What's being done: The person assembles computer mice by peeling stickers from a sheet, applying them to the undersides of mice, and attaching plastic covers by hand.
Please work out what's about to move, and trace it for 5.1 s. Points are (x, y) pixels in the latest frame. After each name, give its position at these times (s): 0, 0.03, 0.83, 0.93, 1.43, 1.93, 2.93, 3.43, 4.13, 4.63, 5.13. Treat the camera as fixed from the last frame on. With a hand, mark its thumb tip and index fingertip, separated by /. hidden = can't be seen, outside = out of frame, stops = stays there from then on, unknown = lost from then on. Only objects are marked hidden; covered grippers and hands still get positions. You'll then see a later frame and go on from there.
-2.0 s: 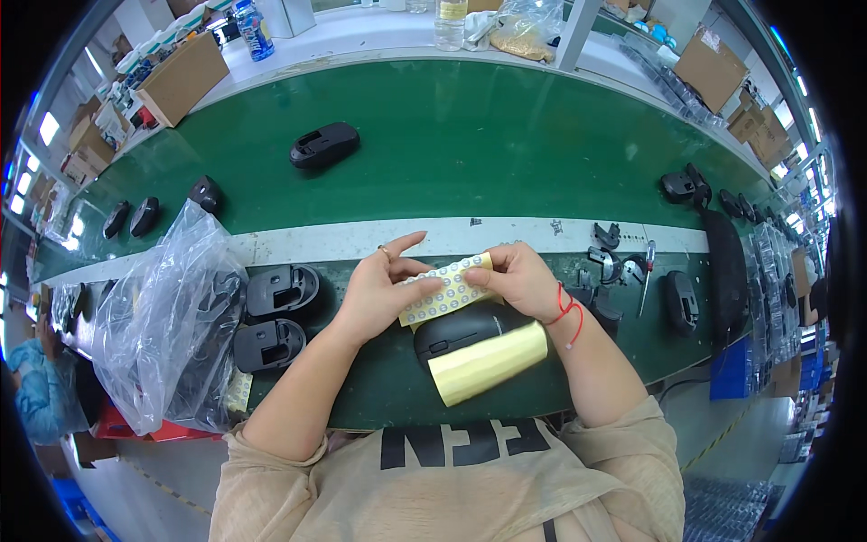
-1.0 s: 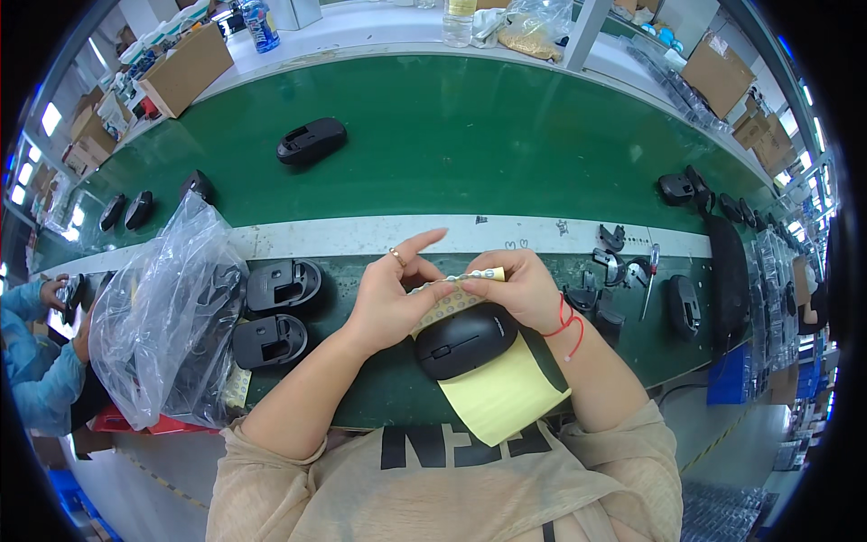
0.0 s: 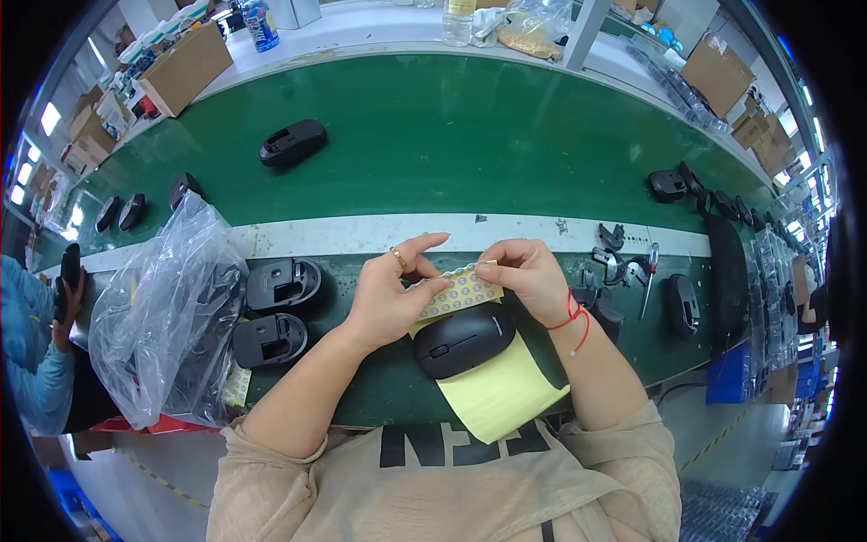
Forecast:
yellow sticker sheet: (481, 355) (480, 356) (469, 359) (468, 349) (467, 334) (476, 345) stops
black computer mouse: (294, 142) (294, 142) (294, 142) (294, 142) (271, 152) (405, 155) (441, 277) (441, 281) (443, 286) (452, 296) (455, 299)
left hand: (441, 289)/(441, 239) (442, 288)/(441, 238) (444, 286)/(441, 247) (444, 274)/(442, 231) (241, 162)/(222, 176) (405, 158)/(370, 141) (395, 274)/(442, 274) (400, 276)/(441, 271) (440, 314)/(431, 253) (436, 318)/(450, 265) (441, 318)/(449, 269)
right hand: (478, 275)/(477, 271) (477, 277)/(476, 270) (469, 311)/(465, 280) (486, 273)/(487, 258) (488, 274)/(491, 270) (516, 238)/(526, 179) (470, 309)/(473, 303) (467, 315)/(471, 309) (487, 284)/(460, 251) (494, 265)/(461, 261) (497, 266)/(458, 262)

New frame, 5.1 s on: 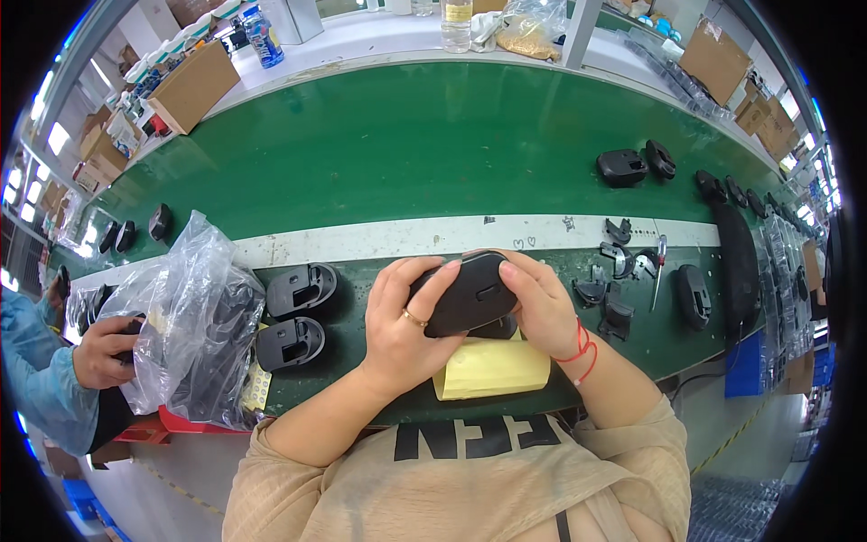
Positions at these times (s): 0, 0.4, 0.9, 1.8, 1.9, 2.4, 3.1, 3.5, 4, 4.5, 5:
black computer mouse: (463, 293) (395, 265) (406, 268) (419, 271) (422, 274) (424, 293) (461, 281) (478, 279) (461, 272) (467, 281) (464, 280)
clear plastic bag of covers: (187, 325) (187, 325) (187, 325) (187, 325) (187, 325) (187, 325) (187, 325) (187, 325) (187, 325) (187, 325) (212, 325)
black plastic battery cover: (589, 287) (589, 287) (589, 287) (573, 241) (556, 236) (470, 294) hidden hidden hidden hidden hidden
small round sticker: hidden (408, 291) (422, 276) (448, 274) (453, 274) (457, 279) hidden hidden hidden hidden hidden
left hand: (455, 315)/(460, 266) (333, 250)/(424, 243) (351, 253)/(423, 238) (396, 280)/(410, 231) (414, 296)/(407, 228) (452, 339)/(404, 238) (477, 332)/(446, 220) (478, 316)/(451, 235) (461, 294)/(423, 230) (464, 295)/(429, 237) (117, 324)/(114, 316)
right hand: (506, 262)/(469, 261) (502, 256)/(484, 251) (478, 297)/(468, 269) (575, 260)/(577, 253) (570, 256)/(569, 250) (483, 301)/(482, 260) (487, 316)/(472, 262) (496, 295)/(502, 253) (513, 280)/(483, 249) (497, 278)/(475, 252) (503, 276)/(474, 260)

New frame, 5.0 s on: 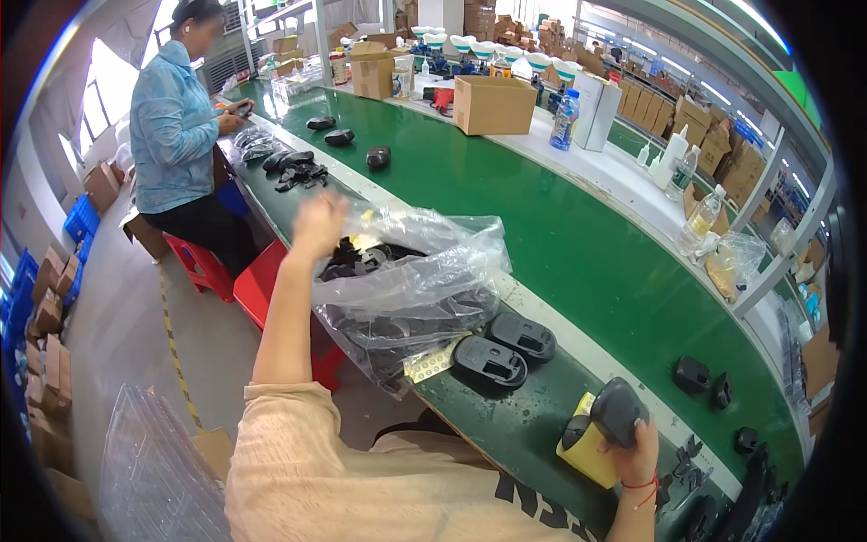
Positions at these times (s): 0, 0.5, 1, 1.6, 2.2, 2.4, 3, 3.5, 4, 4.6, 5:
black computer mouse: (619, 411) (630, 406) (631, 402) (631, 402) (631, 401) (631, 400) (632, 398) (638, 397) (644, 399) (764, 427) (772, 440)
clear plastic bag of covers: (406, 285) (421, 287) (418, 288) (405, 290) (435, 269) stops
handful of black plastic covers: hidden hidden hidden hidden (351, 255) (347, 261) (356, 268) (372, 257) (370, 227) (694, 365) (660, 472)
left hand: (351, 203)/(347, 193) (377, 261)/(384, 246) (365, 275)/(361, 257) (346, 284)/(352, 254) (343, 287)/(358, 257) (330, 288)/(353, 260) (335, 285)/(350, 265) (360, 266)/(377, 241) (361, 247)/(372, 213) (663, 382)/(687, 356) (645, 477)/(664, 460)
right hand: (644, 422)/(629, 404) (651, 418)/(638, 401) (653, 416)/(634, 400) (651, 419)/(635, 398) (650, 417)/(634, 398) (651, 417)/(635, 399) (648, 412)/(638, 397) (648, 410)/(635, 398) (646, 409)/(635, 394) (755, 444)/(755, 419) (762, 455)/(768, 429)

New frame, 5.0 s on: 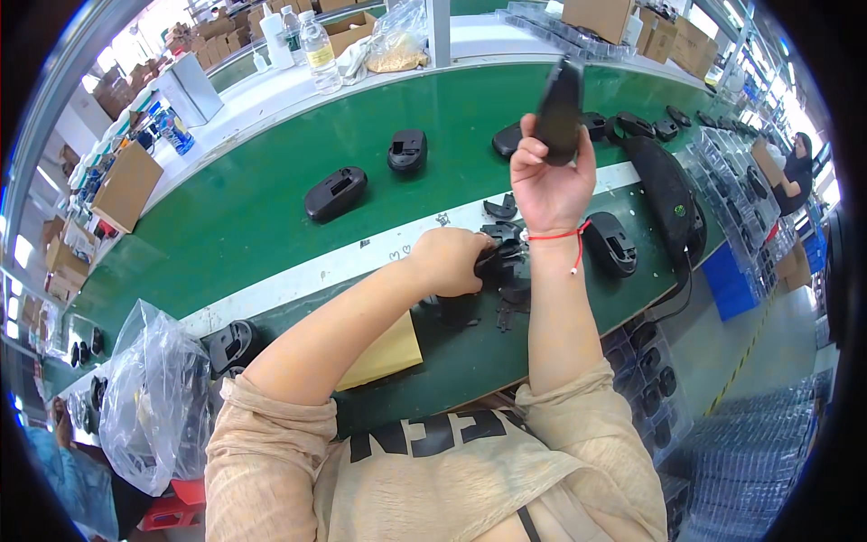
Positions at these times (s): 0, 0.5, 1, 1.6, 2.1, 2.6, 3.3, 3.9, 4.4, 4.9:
black computer mouse: (559, 111) (358, 186) (242, 313) (262, 338) (225, 252) (185, 259) stops
black computer mouse: (336, 194) (336, 194) (336, 194) (336, 194) (336, 194) (336, 194) (310, 290) (313, 314) (308, 315) (295, 295)
handful of black plastic covers: (485, 271) (454, 275) stops
black plastic battery cover: hidden hidden (377, 264) (377, 264) (377, 264) (377, 264) (377, 264) (377, 264) (377, 264) (406, 267)
small round sticker: hidden hidden hidden hidden hidden hidden hidden (340, 330) (333, 334) (318, 286)
left hand: (477, 291)/(482, 251) (393, 257)/(374, 217) (267, 319)/(269, 288) (287, 348)/(276, 304) (230, 231)/(222, 224) (262, 207)/(249, 202) (290, 297)/(256, 251) (295, 308)/(309, 284) (275, 304)/(309, 284) (277, 297)/(281, 282)
right hand: (584, 131)/(549, 105) (410, 192)/(407, 173) (337, 359)/(311, 286) (348, 380)/(313, 300) (382, 270)/(373, 253) (380, 294)/(382, 292) (345, 307)/(364, 224) (345, 330)/(348, 324) (384, 256)/(389, 233) (420, 280)/(423, 256)

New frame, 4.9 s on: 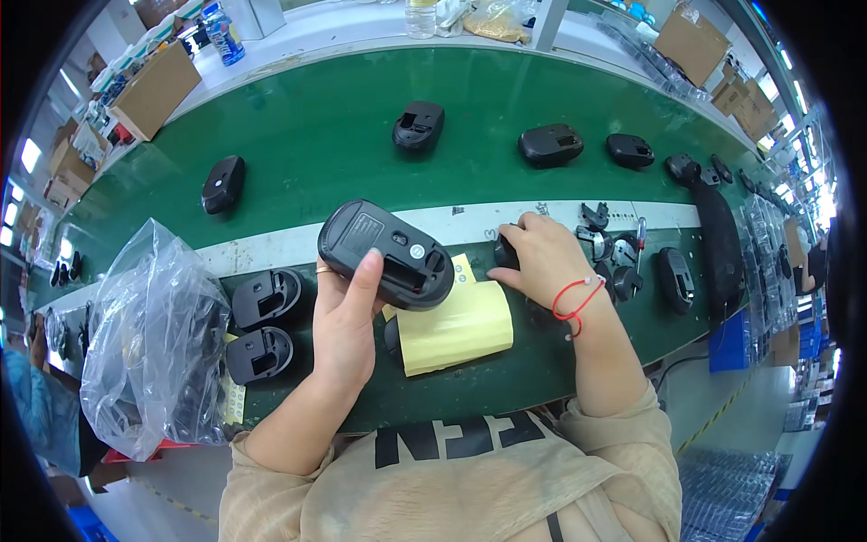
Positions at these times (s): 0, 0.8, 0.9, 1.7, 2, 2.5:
black computer mouse: (386, 255) (394, 268) (393, 267) (412, 289) (423, 288) (403, 302)
black plastic battery cover: (507, 251) (441, 295) (440, 294) (453, 308) (456, 307) (443, 329)
small round sticker: (417, 251) (432, 265) (430, 264) (447, 288) (458, 288) (436, 304)
left hand: (365, 253)/(362, 233) (415, 287)/(394, 247) (416, 289)/(393, 248) (390, 291)/(349, 246) (412, 297)/(360, 250) (393, 295)/(359, 249)
right hand: (504, 265)/(513, 241) (453, 309)/(448, 260) (453, 303)/(457, 237) (445, 324)/(435, 257) (429, 314)/(446, 255) (462, 320)/(418, 267)

